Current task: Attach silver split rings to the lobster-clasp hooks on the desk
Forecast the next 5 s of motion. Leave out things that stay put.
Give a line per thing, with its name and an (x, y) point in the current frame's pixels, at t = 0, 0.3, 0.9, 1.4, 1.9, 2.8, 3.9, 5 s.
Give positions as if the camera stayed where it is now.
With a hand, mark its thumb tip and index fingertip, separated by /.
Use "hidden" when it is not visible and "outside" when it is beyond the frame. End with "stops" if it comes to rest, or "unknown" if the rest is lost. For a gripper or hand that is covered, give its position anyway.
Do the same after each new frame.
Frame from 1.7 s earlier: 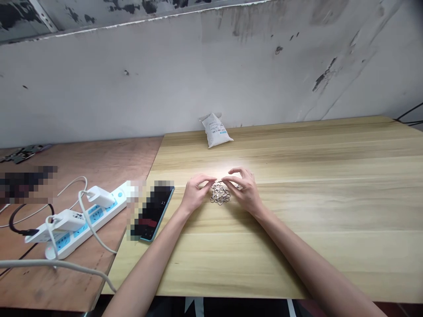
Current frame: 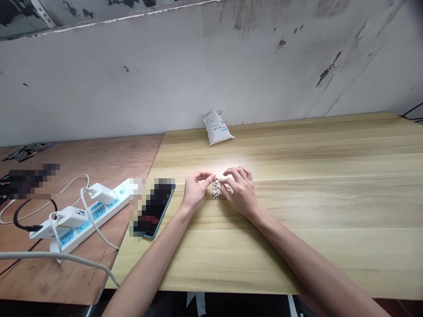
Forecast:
left hand: (216, 176)/(214, 176) (216, 179)/(214, 180) (214, 177)/(214, 179) (219, 180)/(217, 183) (219, 181)/(216, 183) (202, 180)/(202, 178) (201, 176)/(206, 176) (212, 183)/(212, 184)
right hand: (222, 181)/(221, 184) (226, 179)/(224, 180) (224, 181)/(223, 183) (223, 183)/(220, 184) (220, 184)/(217, 185) (226, 178)/(225, 182) (237, 183)/(236, 186) (226, 183)/(224, 184)

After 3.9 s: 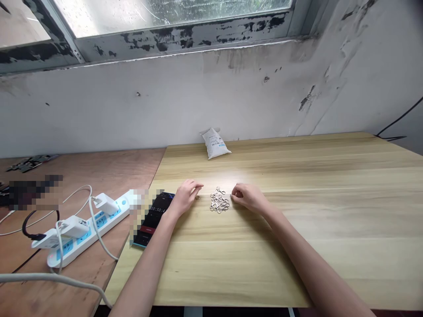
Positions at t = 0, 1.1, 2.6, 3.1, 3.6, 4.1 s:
left hand: (201, 187)/(205, 188) (211, 195)/(211, 195) (221, 196)/(220, 198) (220, 196)/(218, 192) (216, 197)/(216, 201) (199, 198)/(199, 199)
right hand: (235, 195)/(234, 199) (225, 194)/(223, 195) (219, 197)/(216, 196) (219, 198)/(215, 200) (222, 195)/(222, 203) (231, 189)/(228, 189)

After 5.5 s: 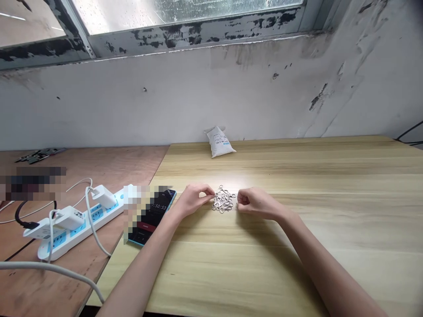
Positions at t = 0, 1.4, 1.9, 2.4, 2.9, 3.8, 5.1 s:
left hand: (213, 197)/(216, 198) (220, 192)/(221, 191) (221, 190)/(223, 191) (219, 191)/(221, 190) (217, 190)/(218, 193) (221, 194)/(219, 197) (222, 194)/(223, 194)
right hand: (243, 207)/(243, 208) (227, 192)/(223, 193) (225, 192)/(223, 193) (226, 191)/(224, 192) (229, 188)/(228, 191) (227, 192)/(225, 195) (228, 187)/(227, 189)

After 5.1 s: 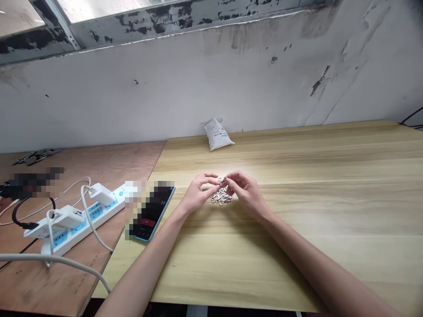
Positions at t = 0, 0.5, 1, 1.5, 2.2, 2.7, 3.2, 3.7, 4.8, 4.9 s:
left hand: (220, 187)/(222, 187) (220, 193)/(221, 197) (216, 183)/(216, 184) (221, 195)/(218, 198) (218, 185)/(219, 186) (216, 189)/(221, 191) (220, 183)/(220, 186) (220, 192)/(219, 195) (221, 190)/(221, 193) (219, 187)/(219, 190)
right hand: (226, 180)/(225, 182) (222, 188)/(219, 190) (224, 182)/(224, 185) (220, 191)/(218, 194) (227, 180)/(226, 180) (221, 188)/(218, 189) (228, 180)/(228, 180) (223, 186)/(223, 188) stops

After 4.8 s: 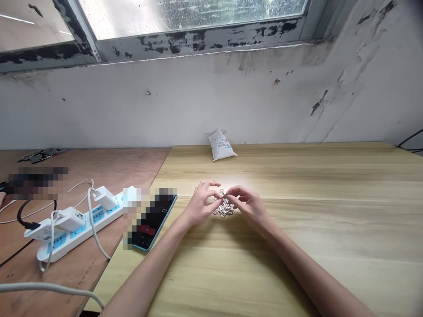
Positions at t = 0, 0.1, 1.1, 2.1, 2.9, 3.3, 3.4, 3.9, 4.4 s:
silver lobster-clasp hook with split ring: (223, 195) (224, 194) (238, 186) hidden hidden hidden hidden hidden (240, 185)
left hand: (224, 200)/(224, 202) (222, 197)/(222, 199) (208, 191)/(210, 188) (220, 196)/(223, 195) (220, 193)/(223, 195) stops
right hand: (227, 195)/(226, 196) (227, 195)/(227, 196) (242, 187)/(241, 187) (226, 196)/(223, 195) (225, 194)/(223, 195) (226, 194)/(225, 196) (226, 194)/(225, 197) (226, 194)/(224, 197) (226, 195)/(223, 200)

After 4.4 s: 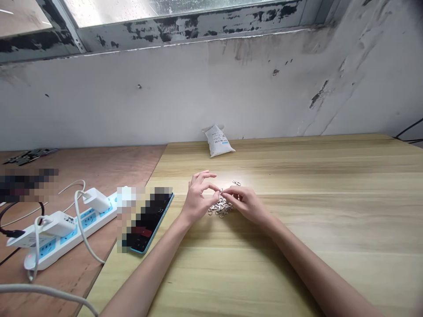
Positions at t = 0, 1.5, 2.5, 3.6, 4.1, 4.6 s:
silver lobster-clasp hook with split ring: (221, 192) (215, 194) (232, 195) hidden hidden hidden
left hand: (218, 191)/(220, 193) (214, 195)/(215, 197) (216, 202)/(216, 203) (219, 193)/(219, 197) stops
right hand: (224, 193)/(221, 198) (222, 197)/(216, 198) (234, 190)/(228, 187) (226, 191)/(225, 195) (221, 198)/(218, 196) (219, 200)/(220, 198)

